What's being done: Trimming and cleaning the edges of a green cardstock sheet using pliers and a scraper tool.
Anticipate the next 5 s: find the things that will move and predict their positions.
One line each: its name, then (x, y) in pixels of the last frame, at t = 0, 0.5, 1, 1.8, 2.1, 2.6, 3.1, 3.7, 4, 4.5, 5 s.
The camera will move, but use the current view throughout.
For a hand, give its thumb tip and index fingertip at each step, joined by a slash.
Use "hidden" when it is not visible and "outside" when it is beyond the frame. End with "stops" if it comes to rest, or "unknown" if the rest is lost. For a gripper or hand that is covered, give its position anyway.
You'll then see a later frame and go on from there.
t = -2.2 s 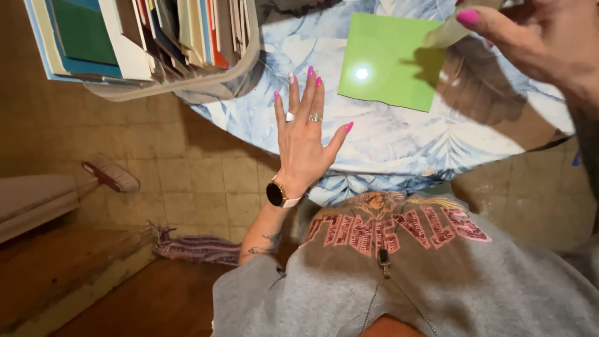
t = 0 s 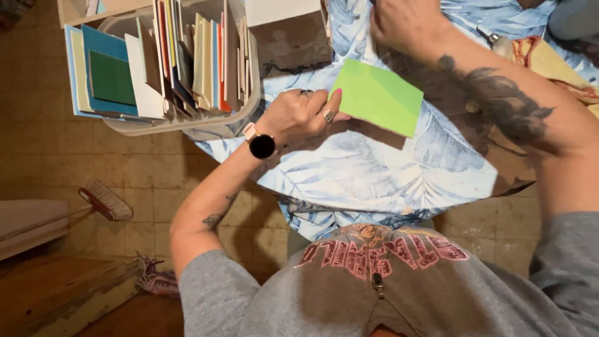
light green square sheet: (378, 97) (389, 87) (418, 96) (388, 71) (395, 71) (430, 49) (419, 41) (416, 38) (417, 40) stops
black-handled metal pliers: hidden outside (405, 3) (491, 36) (478, 30) (519, 102) (457, 139) (446, 132) stops
left hand: (347, 119)/(339, 91) (366, 111)/(355, 92) (408, 107)/(392, 53) (317, 61)/(356, 33) (313, 66)/(353, 35) (344, 25)/(394, 5) (312, 37)/(359, 4) (315, 48)/(337, 16) (312, 50)/(353, 16) stops

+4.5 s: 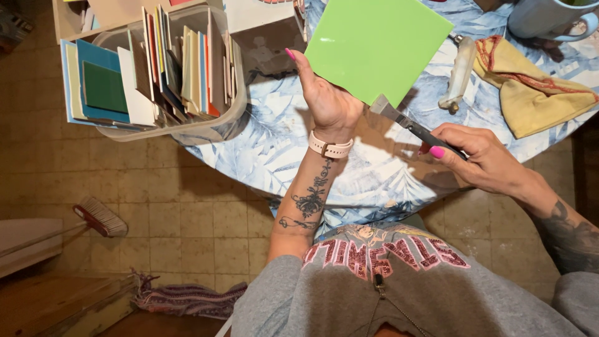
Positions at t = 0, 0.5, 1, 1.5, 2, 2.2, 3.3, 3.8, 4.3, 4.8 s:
light green square sheet: (379, 43) (379, 43) (381, 45) (384, 46) (404, 42) (404, 41) (391, 39) (390, 40) (387, 43) (387, 44)
black-handled metal pliers: (415, 127) (415, 128) (416, 129) (417, 131) (432, 116) (434, 113) (439, 98) (438, 99) (434, 103) (433, 103)
left hand: (290, 58)/(323, 27) (292, 58)/(326, 28) (293, 58)/(328, 29) (298, 55)/(318, 32) (354, 8)/(348, 26) (356, 8)/(347, 27) (343, 28)/(335, 30) (341, 31)/(336, 36) (340, 30)/(339, 46) (340, 31)/(339, 48)
right hand: (435, 150)/(430, 150) (435, 152)/(434, 155) (438, 152)/(432, 150) (438, 154)/(438, 156) (454, 141)/(468, 142) (454, 137)/(470, 139) (465, 114)/(485, 115) (471, 117)/(484, 115) (464, 116)/(478, 122) (475, 120)/(478, 124)

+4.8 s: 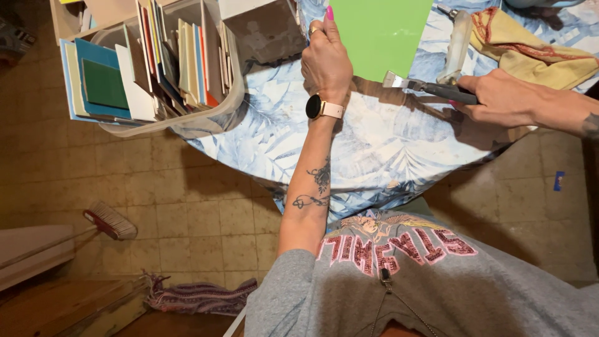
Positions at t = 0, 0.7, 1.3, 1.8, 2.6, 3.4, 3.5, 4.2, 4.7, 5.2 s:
light green square sheet: (377, 30) (379, 30) (380, 31) (379, 32) (379, 36) (376, 41) (378, 45) (339, 56) (351, 113) (353, 115)
black-handled metal pliers: (428, 88) (428, 89) (429, 90) (428, 90) (437, 93) (470, 109) (452, 117) (414, 120) (425, 105) (423, 102)
left hand: (329, 20)/(330, 38) (331, 21)/(331, 35) (331, 22)/(330, 30) (330, 21)/(329, 28) (342, 22)/(333, 36) (371, 83)/(364, 55) (370, 86)/(362, 58) (361, 109)/(338, 80) (376, 68)/(363, 63) (369, 59)/(346, 89)
right hand: (470, 102)/(473, 106) (460, 102)/(474, 106) (458, 104)/(472, 106) (455, 103)/(470, 106) (463, 116)/(476, 116) (485, 141)/(478, 141) (466, 151)/(449, 145) (425, 151)/(409, 148) (453, 130)/(456, 129) (447, 121)/(444, 126)

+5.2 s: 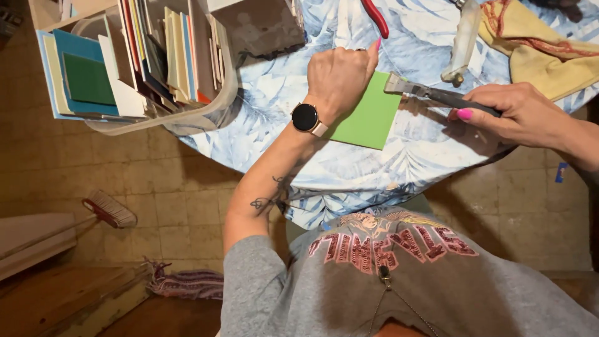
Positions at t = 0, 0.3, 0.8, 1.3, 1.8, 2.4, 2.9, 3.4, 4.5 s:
black-handled metal pliers: (436, 95) (436, 96) (437, 96) (438, 93) (436, 91) (439, 94) (439, 99) (453, 88) (436, 97)
left hand: (380, 47)/(354, 80) (385, 50)/(357, 84) (384, 51)/(358, 82) (400, 50)/(365, 78) (393, 36)/(374, 65) (394, 37)/(375, 68) (354, 73)/(322, 43) (331, 84)/(325, 79) (353, 83)/(348, 77)
right hand: (462, 116)/(458, 121) (464, 117)/(456, 121) (464, 118)/(465, 117) (469, 112)/(485, 108) (472, 109)/(482, 109) (467, 113)/(481, 115) (467, 119)/(468, 99) (473, 111)/(501, 122) (461, 118)/(468, 119)

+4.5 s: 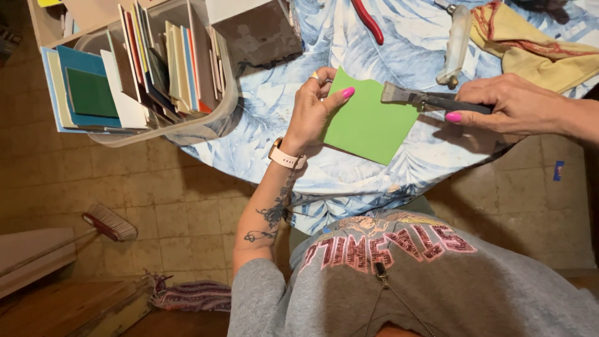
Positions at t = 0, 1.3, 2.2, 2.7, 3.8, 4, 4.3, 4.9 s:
light green square sheet: (369, 117) (377, 118) (375, 118) (373, 119) (382, 121) stops
black-handled metal pliers: (431, 100) (436, 103) (435, 102) (446, 83) (425, 94) stops
left hand: (351, 89)/(346, 84) (359, 88)/(353, 82) (356, 89)/(351, 82) (353, 89)/(349, 82) (363, 90)/(359, 82) (363, 90)/(359, 81) (367, 90)/(363, 82) (361, 91)/(358, 83)
right hand: (456, 119)/(464, 120) (468, 117)/(469, 119) (457, 123)/(455, 103) (470, 104)/(461, 111) (452, 111)/(455, 116) (450, 113)/(467, 107) (456, 113)/(473, 110) (447, 115)/(443, 96)

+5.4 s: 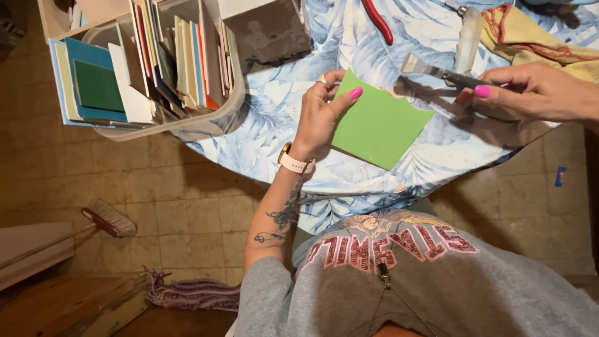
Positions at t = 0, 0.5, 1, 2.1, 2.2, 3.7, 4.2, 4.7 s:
black-handled metal pliers: (452, 77) (459, 84) (452, 95) (445, 102) (445, 103) (453, 90) (438, 102) (436, 103)
left hand: (359, 90)/(355, 82) (347, 85)/(343, 75) (349, 84)/(347, 75) (356, 83)/(352, 75) (356, 83)/(352, 76) (362, 84)/(359, 76) (369, 85)/(366, 75) (367, 85)/(364, 76)
right hand: (480, 95)/(461, 103) (484, 107)/(472, 106) (484, 113)/(475, 114) (473, 120)/(476, 115) (471, 122)/(474, 108) (476, 114)/(477, 119) (462, 122)/(457, 126) (459, 122)/(463, 124)

